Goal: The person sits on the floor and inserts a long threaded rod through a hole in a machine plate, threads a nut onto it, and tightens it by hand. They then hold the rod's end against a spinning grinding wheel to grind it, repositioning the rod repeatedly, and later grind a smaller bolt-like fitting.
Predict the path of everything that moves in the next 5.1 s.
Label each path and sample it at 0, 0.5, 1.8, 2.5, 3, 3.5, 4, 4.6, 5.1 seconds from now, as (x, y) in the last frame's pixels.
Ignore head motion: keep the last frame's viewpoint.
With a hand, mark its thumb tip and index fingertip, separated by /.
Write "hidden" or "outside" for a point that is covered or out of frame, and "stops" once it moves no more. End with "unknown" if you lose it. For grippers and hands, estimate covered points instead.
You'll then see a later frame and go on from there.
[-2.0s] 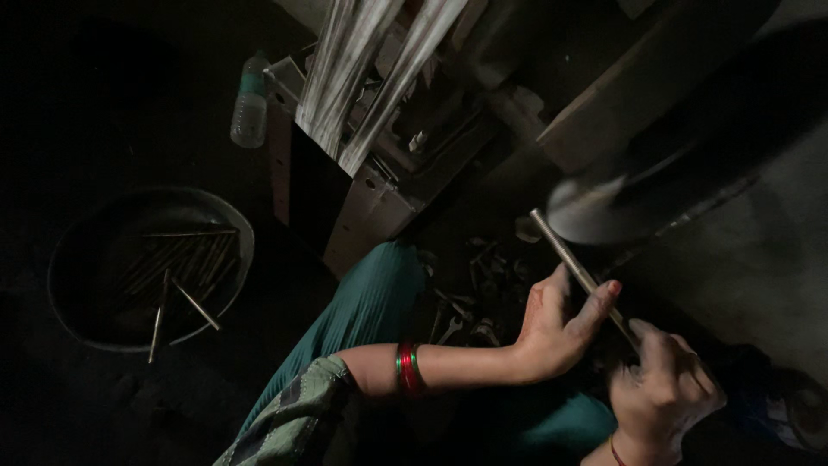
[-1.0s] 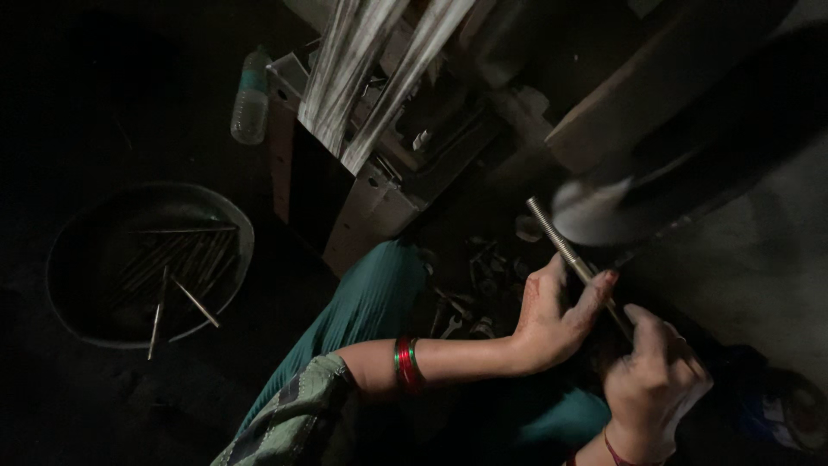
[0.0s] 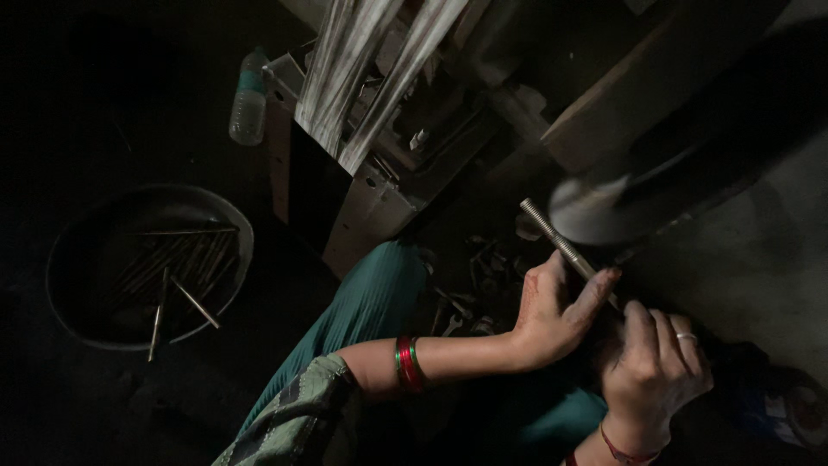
long threaded brass rod: (587, 272) (584, 271) (583, 274) (593, 287) (598, 294) (595, 287) (598, 289) (600, 296) (601, 296)
left hand: (613, 273)/(598, 270) (606, 266)/(597, 260) (603, 267)/(591, 264) (618, 289)/(607, 288) (623, 297)/(611, 297) (611, 284)/(600, 291) (616, 288)/(601, 296) stops
right hand: (626, 302)/(631, 310) (619, 300)/(625, 310) (609, 304)/(622, 311) (624, 329)/(639, 329) (631, 334)/(647, 339) (631, 324)/(643, 334) (640, 331)/(650, 338) (635, 338)/(651, 345) (642, 339)/(644, 345)

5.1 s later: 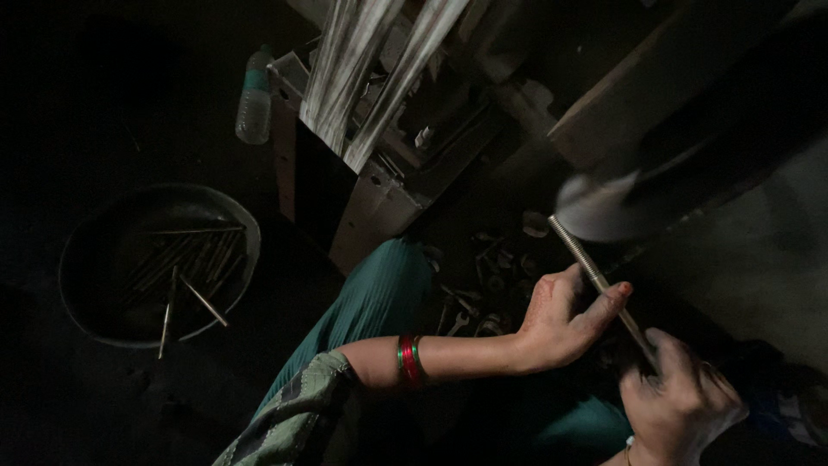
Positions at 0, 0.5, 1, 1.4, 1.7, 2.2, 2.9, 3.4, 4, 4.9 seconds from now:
long threaded brass rod: (609, 294) (608, 293) (606, 296) (603, 296) (603, 296) (605, 291) (588, 296) (444, 286) (386, 258) (391, 263)
left hand: (628, 289)/(609, 295) (623, 290)/(608, 295) (623, 292)/(612, 298) (621, 292)/(609, 300) (621, 288)/(607, 299) (622, 287)/(611, 295) (599, 286)/(590, 295) (464, 287)/(451, 287) (406, 249)/(388, 256) (412, 256)/(395, 264)
right hand: (651, 338)/(654, 343) (637, 331)/(649, 347) (634, 334)/(650, 344) (634, 333)/(644, 335) (630, 335)/(646, 331) (641, 336)/(649, 335) (613, 344)/(616, 337) (409, 341)/(414, 288) (343, 295)/(333, 276) (345, 303)/(341, 255)

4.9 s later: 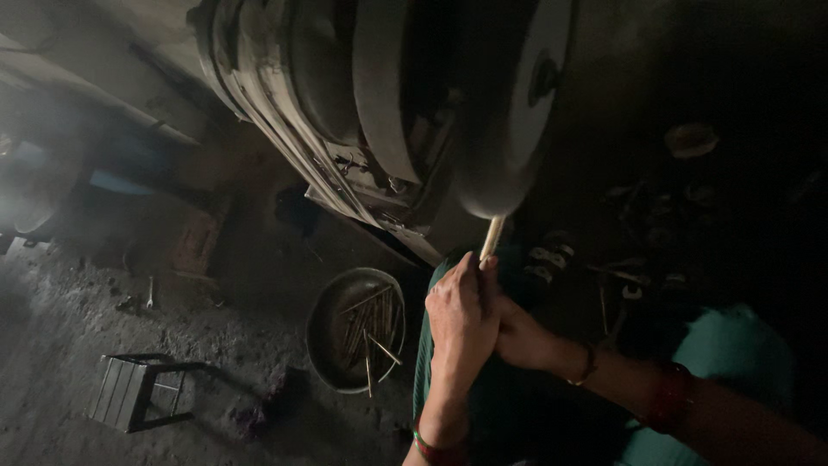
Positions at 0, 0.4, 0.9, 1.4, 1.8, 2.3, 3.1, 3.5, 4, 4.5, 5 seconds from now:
long threaded brass rod: (480, 273) (480, 275) (484, 273) (486, 272) (491, 272) (493, 272) (499, 273) (497, 271) (549, 308) (582, 293) (580, 398)
left hand: (489, 261)/(483, 273) (487, 257)/(484, 274) (491, 258)/(488, 277) (494, 259)/(490, 279) (498, 256)/(496, 271) (500, 257)/(497, 275) (506, 255)/(503, 276) (504, 251)/(501, 272) (553, 301)/(560, 279) (547, 287)/(581, 312) (592, 355)/(599, 423)
right hand: (458, 321)/(439, 283) (466, 320)/(447, 293) (469, 320)/(454, 292) (471, 320)/(458, 283) (475, 318)/(459, 289) (476, 321)/(460, 284) (486, 324)/(468, 297) (489, 325)/(471, 289) (558, 322)/(546, 295) (624, 328)/(609, 294) (734, 380)/(711, 364)

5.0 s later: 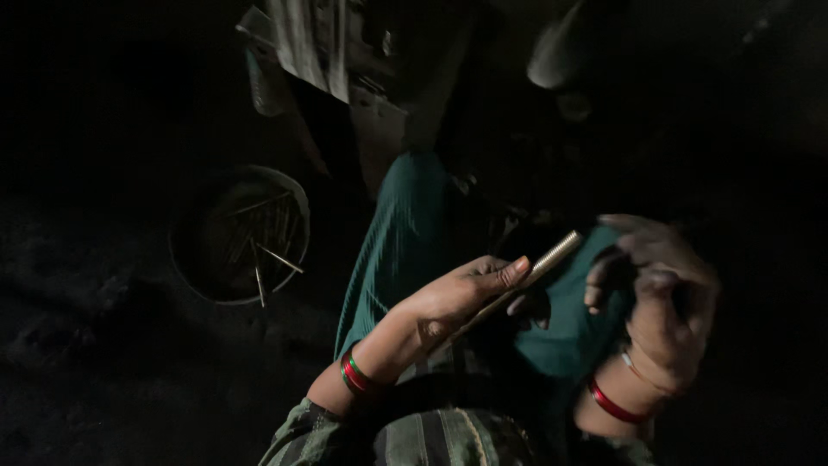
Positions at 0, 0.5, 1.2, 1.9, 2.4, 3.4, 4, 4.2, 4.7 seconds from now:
long threaded brass rod: (507, 293) (564, 275) (556, 243) (359, 223) (289, 257) hidden hidden hidden hidden
left hand: (526, 256)/(516, 312) (461, 274)/(463, 280) (441, 259)/(439, 237) (362, 202)/(362, 204) (281, 256)/(259, 261) (332, 197)/(336, 182) (260, 216)/(273, 211) (247, 225)/(259, 219) (303, 224)/(308, 215)
right hand: (642, 266)/(628, 256) (675, 253)/(644, 265) (688, 251)/(671, 248) (485, 222)/(485, 205) (539, 263)/(536, 235) (493, 229)/(503, 229) (484, 194)/(503, 178) (530, 190)/(543, 167) (485, 203)/(508, 194)

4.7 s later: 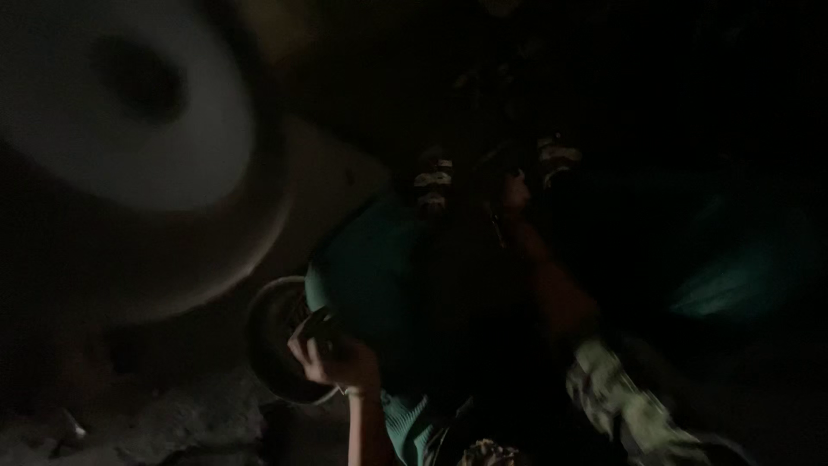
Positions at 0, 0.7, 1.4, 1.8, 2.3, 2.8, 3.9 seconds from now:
flanged bolt-like metal fitting: (498, 220) (505, 264) (390, 214) (384, 215) (378, 219) (370, 217) (386, 203)
left hand: (321, 323)/(321, 311) (494, 258)/(511, 260) (389, 227)/(376, 217) (387, 238)/(349, 219) (376, 224)/(367, 226) (368, 222)/(364, 220) (375, 203)/(388, 188)
right hand: (479, 168)/(498, 141) (527, 273)/(529, 229) (402, 272)/(375, 206) (408, 273)/(370, 215) (403, 268)/(364, 216) (406, 269)/(366, 221) (431, 244)/(399, 205)

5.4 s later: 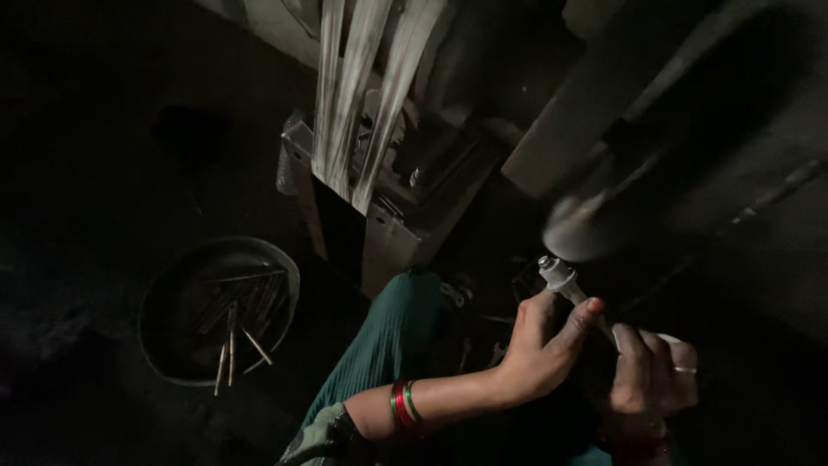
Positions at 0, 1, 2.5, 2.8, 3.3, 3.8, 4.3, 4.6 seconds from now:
left hand: (594, 304)/(589, 318) (587, 298)/(590, 302) (587, 305)/(589, 309) (582, 305)/(590, 295) (582, 310)/(586, 306) (577, 318)/(581, 314) (589, 297)/(608, 312) (593, 295)/(601, 314)
right hand: (613, 321)/(623, 319) (594, 328)/(599, 328) (587, 334)/(601, 335) (591, 333)/(589, 318) (597, 336)/(573, 342) (610, 349)/(597, 347) (610, 325)/(638, 327) (614, 323)/(639, 317)

